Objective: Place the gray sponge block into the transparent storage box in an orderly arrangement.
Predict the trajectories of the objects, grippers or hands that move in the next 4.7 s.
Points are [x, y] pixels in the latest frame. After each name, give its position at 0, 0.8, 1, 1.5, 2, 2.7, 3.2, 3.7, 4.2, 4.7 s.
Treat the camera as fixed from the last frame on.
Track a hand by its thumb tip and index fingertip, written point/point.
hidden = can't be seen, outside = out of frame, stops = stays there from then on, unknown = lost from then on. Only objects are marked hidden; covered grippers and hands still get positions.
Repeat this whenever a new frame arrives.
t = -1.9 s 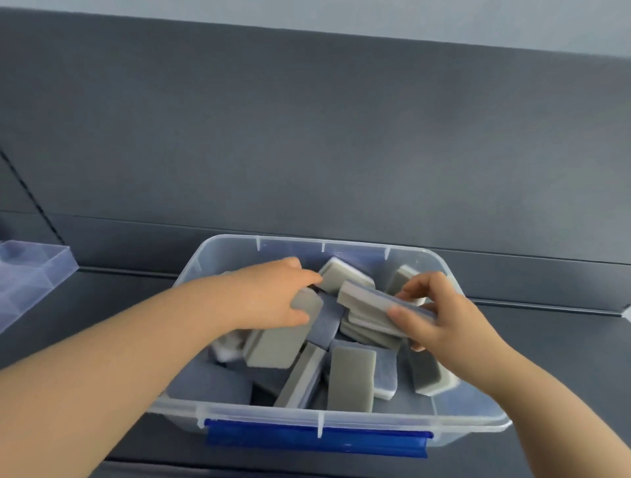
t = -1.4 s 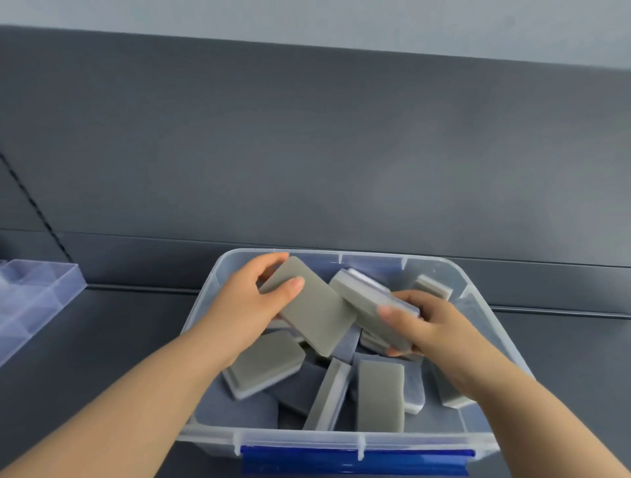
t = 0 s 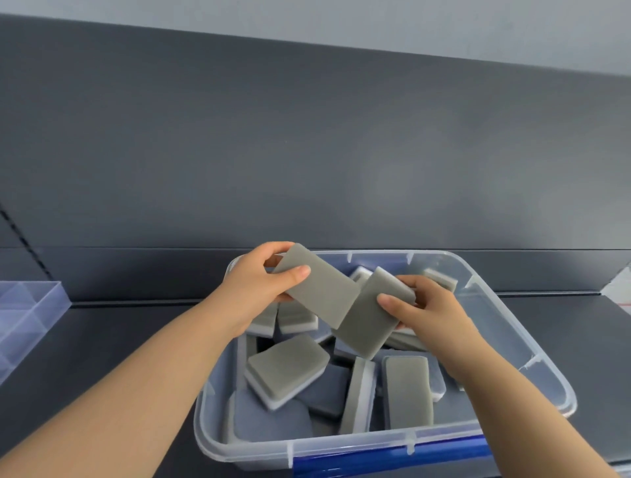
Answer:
gray sponge block: [317, 285] [289, 305] [168, 344] hidden outside outside outside outside outside outside
gray sponge block: [374, 312] [375, 313] [326, 324] outside outside outside outside outside outside outside
left hand: [307, 269]/[301, 247] [296, 306]/[288, 248] [174, 353]/[161, 267] unknown
right hand: [380, 296]/[384, 281] [376, 314]/[387, 277] [327, 329]/[342, 297] outside outside outside outside outside outside outside

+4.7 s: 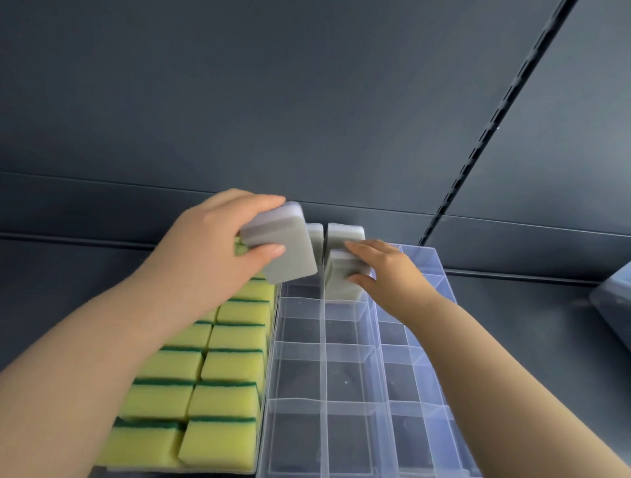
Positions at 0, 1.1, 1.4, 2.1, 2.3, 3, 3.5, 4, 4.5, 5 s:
gray sponge block: [282, 242] [309, 261] [309, 266] [311, 277] [305, 275] [305, 275] [305, 275] hidden hidden hidden
left hand: [276, 248]/[283, 200] [312, 253]/[322, 225] [310, 258]/[319, 228] [308, 273]/[311, 245] [318, 262]/[312, 234] outside unknown
right hand: [351, 270]/[346, 239] [356, 286]/[346, 263] [355, 283]/[345, 260] [349, 283]/[343, 258] [355, 267]/[356, 237] outside unknown

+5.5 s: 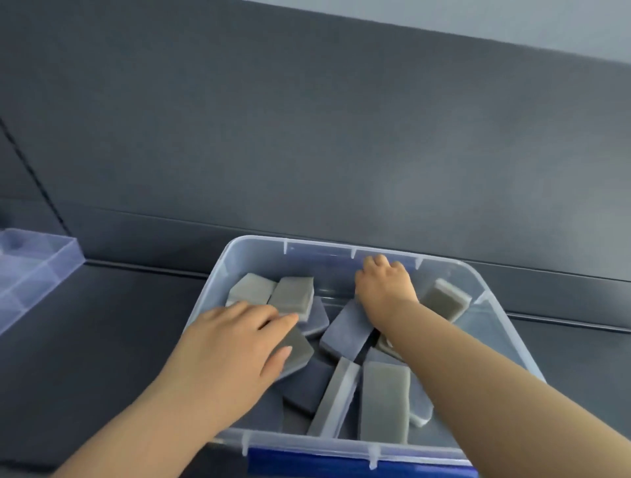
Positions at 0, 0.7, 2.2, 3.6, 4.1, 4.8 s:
gray sponge block: [293, 297] [314, 291] [311, 292] [257, 295] outside outside
gray sponge block: [383, 295] [418, 312] [408, 283] [336, 301] outside outside
left hand: [281, 351]/[284, 330] [301, 294]/[319, 272] [316, 283]/[314, 258] [261, 315]/[273, 265] outside outside
right hand: [366, 283]/[358, 269] [426, 320]/[444, 290] [438, 284]/[437, 266] [339, 321]/[343, 283] outside outside

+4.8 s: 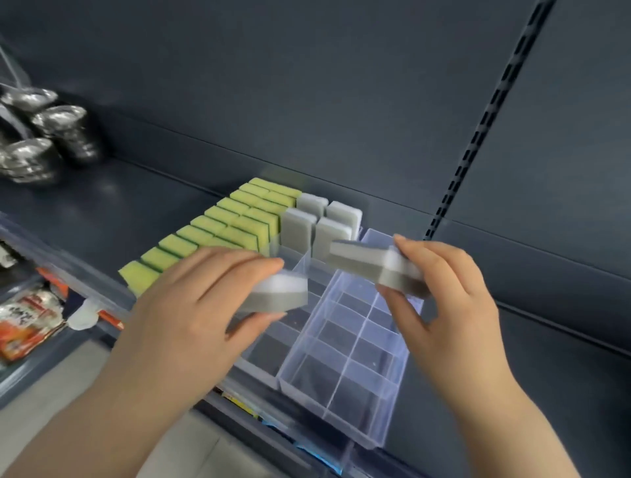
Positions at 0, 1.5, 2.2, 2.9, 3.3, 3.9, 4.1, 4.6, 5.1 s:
gray sponge block: [273, 292] [218, 194] [242, 205] [264, 221] [268, 224] [278, 235] [278, 236] [279, 255] [278, 255]
gray sponge block: [378, 267] [304, 249] [307, 260] [308, 266] [307, 265] [310, 267] [311, 268] [311, 268] [306, 264]
left hand: [279, 308]/[273, 263] [202, 196]/[223, 167] [232, 210]/[240, 176] [262, 221]/[281, 190] [274, 214]/[296, 187] [285, 226]/[305, 204] [284, 227]/[305, 205] [283, 251]/[301, 232] [289, 251]/[305, 230]
right hand: [389, 281]/[399, 236] [306, 240]/[308, 215] [304, 248]/[308, 226] [307, 257]/[311, 233] [319, 259]/[312, 245] [320, 261]/[314, 246] [322, 267]/[315, 252] [321, 266]/[314, 252] [311, 252]/[311, 231]

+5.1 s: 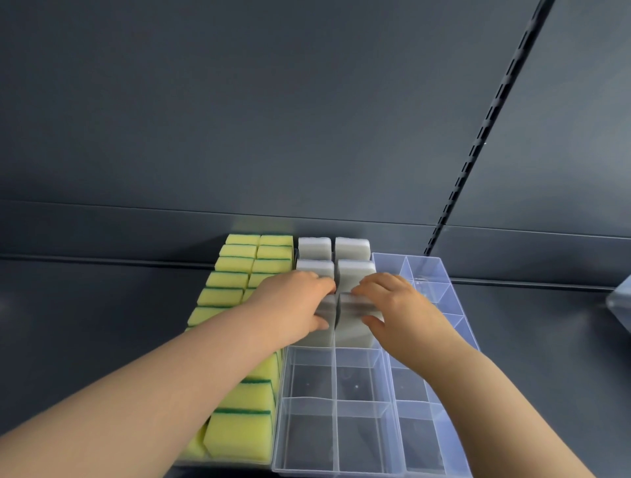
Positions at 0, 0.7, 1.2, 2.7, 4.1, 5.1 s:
left hand: [333, 314]/[336, 283] [319, 344]/[315, 318] outside outside outside outside
right hand: [361, 309]/[349, 284] [355, 347]/[354, 315] outside outside outside outside

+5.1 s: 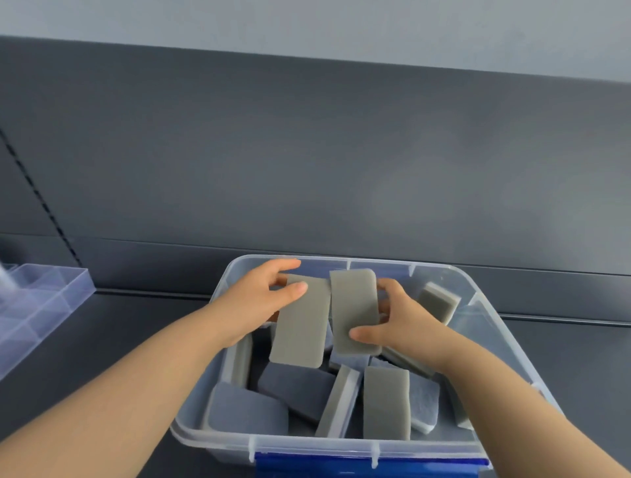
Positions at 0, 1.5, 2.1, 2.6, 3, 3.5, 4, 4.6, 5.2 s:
gray sponge block: [301, 321] [201, 352] outside outside outside outside outside outside outside
gray sponge block: [355, 311] [316, 338] outside outside outside outside outside outside outside
left hand: [304, 282]/[304, 258] [170, 396]/[181, 338] outside outside outside outside outside outside outside
right hand: [348, 332]/[361, 288] [319, 382]/[323, 339] outside outside outside outside outside outside outside

